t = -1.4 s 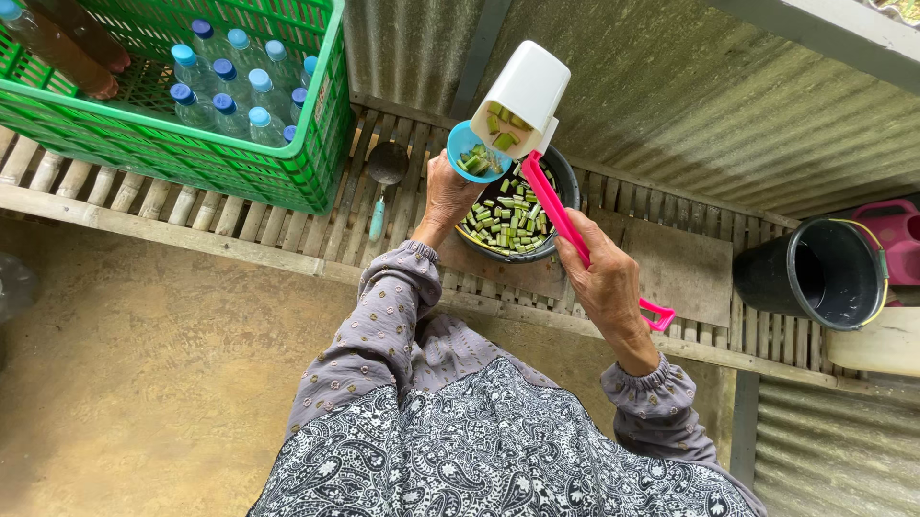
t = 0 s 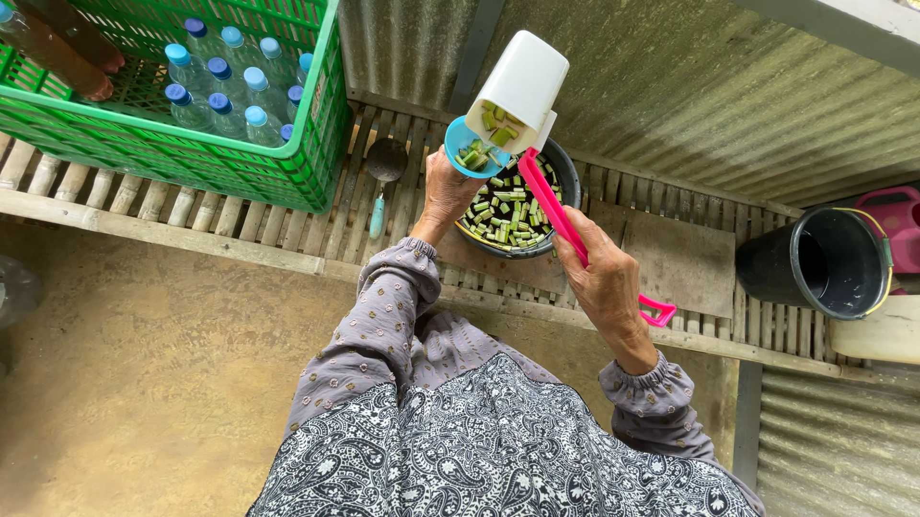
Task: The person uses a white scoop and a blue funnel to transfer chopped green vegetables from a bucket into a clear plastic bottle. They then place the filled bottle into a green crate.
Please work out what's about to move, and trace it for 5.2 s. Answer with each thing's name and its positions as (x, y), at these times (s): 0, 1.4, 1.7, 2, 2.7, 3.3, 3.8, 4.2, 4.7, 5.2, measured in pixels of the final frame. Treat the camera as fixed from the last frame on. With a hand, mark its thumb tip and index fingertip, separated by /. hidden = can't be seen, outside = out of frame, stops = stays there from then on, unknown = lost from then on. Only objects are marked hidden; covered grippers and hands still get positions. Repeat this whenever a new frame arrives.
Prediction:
white scoop with pink handle: (519, 95) (513, 161) (504, 173) (521, 164) (545, 116) (520, 111) stops
right hand: (554, 241)/(566, 210) (535, 220)/(539, 216) (522, 219)/(526, 223) (549, 223)/(548, 217) (597, 240)/(593, 217) (565, 238)/(571, 207) (567, 237)/(574, 206) (566, 239)/(571, 208) (558, 241)/(566, 210) (557, 240)/(566, 208)

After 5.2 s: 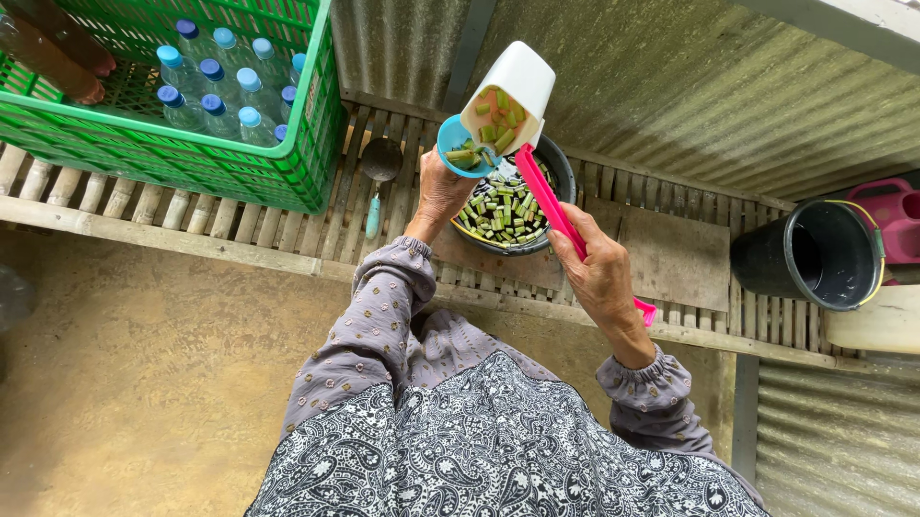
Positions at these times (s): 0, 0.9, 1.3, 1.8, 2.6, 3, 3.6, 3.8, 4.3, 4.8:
white scoop with pink handle: (509, 102) (509, 101) (512, 100) (508, 97) (507, 97) (509, 97) (511, 93) (511, 93) (501, 95) (528, 144)

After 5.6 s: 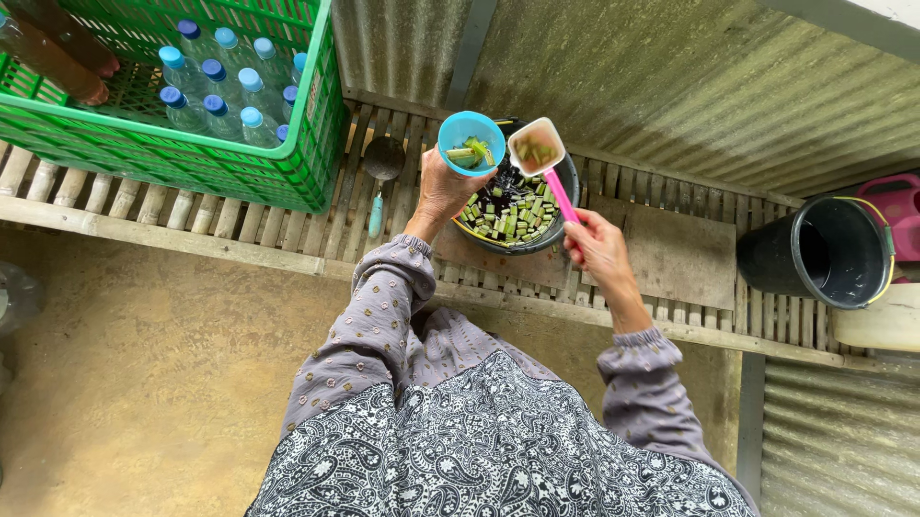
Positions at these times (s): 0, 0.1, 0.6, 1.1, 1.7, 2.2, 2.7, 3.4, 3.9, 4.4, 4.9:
white scoop with pink handle: (536, 149) (545, 137) (529, 102) (518, 98) (525, 95) (524, 90) (522, 90) (521, 93) (522, 89) (514, 92) (523, 91)
right hand: (569, 226)/(567, 215) (580, 226)/(579, 211) (580, 236)/(581, 205) (560, 235)/(569, 201) (567, 233)/(574, 201) (559, 231)/(572, 196) (561, 232)/(572, 198) (554, 237)/(567, 204) (554, 237)/(567, 203) (549, 237)/(562, 204) (557, 236)/(567, 210)

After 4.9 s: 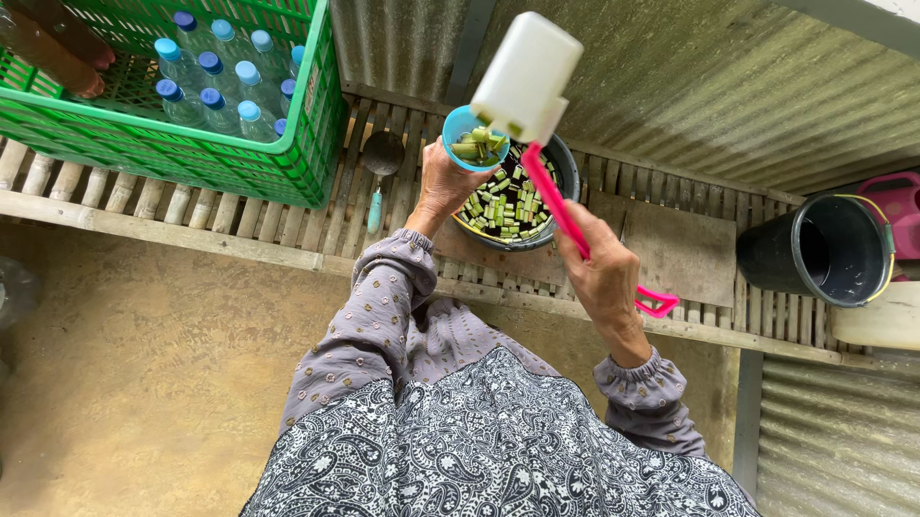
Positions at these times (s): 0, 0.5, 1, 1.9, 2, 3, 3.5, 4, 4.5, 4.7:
white scoop with pink handle: (526, 82) (511, 164) (527, 153) (531, 89) (529, 90) (555, 108) (508, 175) (515, 178) stops
blue plastic funnel: (474, 139) (471, 139) (475, 139) (482, 143) (481, 142) (476, 145) (462, 155) (470, 161) stops
left hand: (499, 168)/(482, 142) (495, 170)/(480, 144) (500, 166)/(484, 146) (503, 171)/(488, 149) (503, 172)/(487, 149) (499, 174)/(483, 148) (491, 176)/(479, 163) (489, 185)/(476, 159) (483, 182)/(477, 171) (483, 182)/(478, 170)
right hand: (559, 230)/(569, 203) (531, 219)/(534, 218) (558, 221)/(556, 211) (568, 235)/(576, 200) (566, 234)/(574, 199) (576, 224)/(577, 205) (503, 238)/(510, 227) (485, 207)/(491, 188) (468, 199)/(470, 182) (467, 199)/(470, 182)

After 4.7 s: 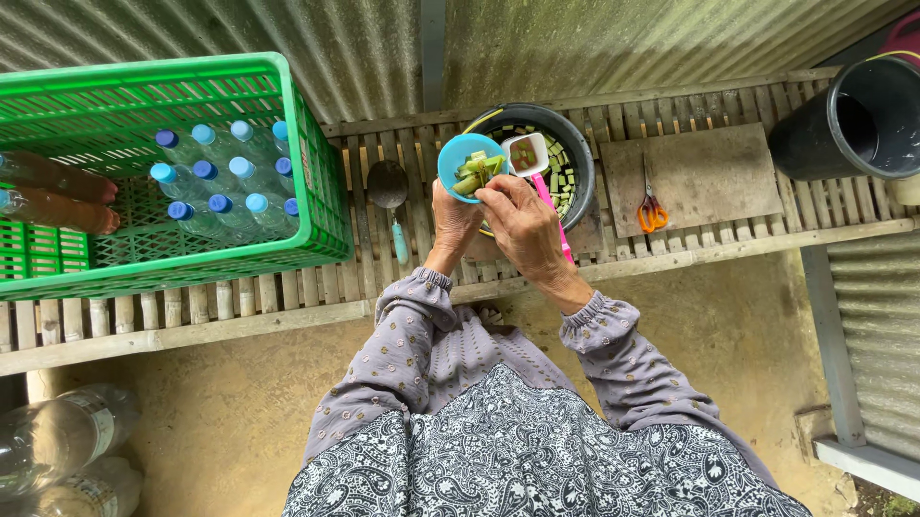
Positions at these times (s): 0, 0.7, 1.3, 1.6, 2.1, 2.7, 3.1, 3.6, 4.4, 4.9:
blue plastic funnel: (473, 167) (496, 152) (512, 181) (508, 212) (564, 189) (580, 218) hidden hidden hidden hidden
clear plastic bottle: hidden (469, 189) (459, 197) (462, 192) (469, 195) (496, 164) (502, 157) (472, 169) (459, 195) (468, 191)
light blue bottle cap: hidden hidden hidden hidden hidden (583, 179) (575, 160) (560, 121) (463, 195) (470, 180)
left hand: (495, 182)/(486, 172) (500, 183)/(475, 173) (489, 192)/(470, 189) (491, 183)/(473, 182) (481, 183)/(467, 179) (491, 151)/(479, 146) (496, 150)/(485, 145) (494, 162)/(482, 159) (496, 190)/(452, 161) (496, 197)/(459, 171)
right hand: (484, 208)/(482, 192) (507, 194)/(510, 181) (531, 188)/(530, 188) (530, 210)/(526, 213) (589, 204)/(586, 202) (587, 215)/(588, 209) (581, 181)/(581, 174) (562, 130)/(556, 110) (480, 201)/(454, 189) (470, 193)/(463, 168)

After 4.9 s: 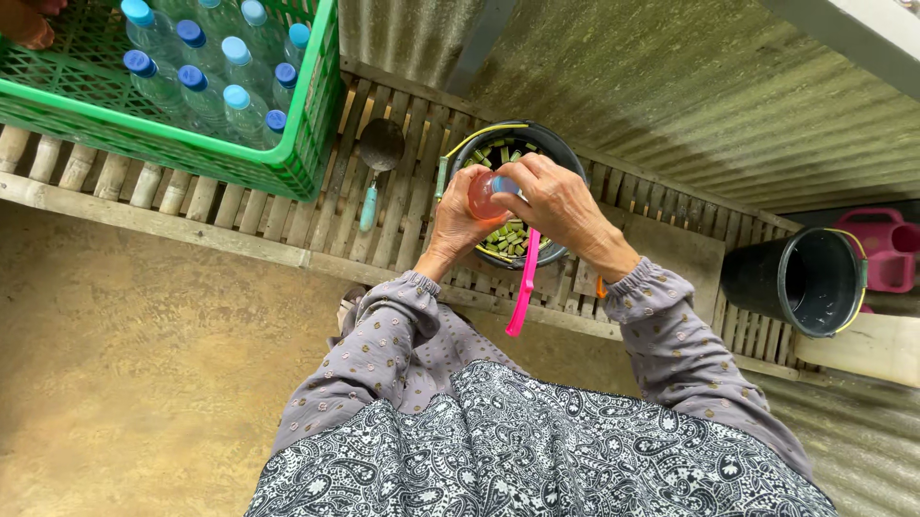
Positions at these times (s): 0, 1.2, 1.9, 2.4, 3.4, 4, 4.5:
clear plastic bottle: (487, 195) (491, 197) (201, 224) outside outside outside outside
light blue bottle cap: (503, 188) (516, 166) (235, 170) outside outside outside outside
left hand: (512, 213)/(487, 171) (510, 229)/(488, 178) (311, 258)/(293, 176) outside outside outside outside
right hand: (498, 202)/(502, 173) (511, 180)/(508, 149) (214, 194)/(191, 160) outside outside outside outside

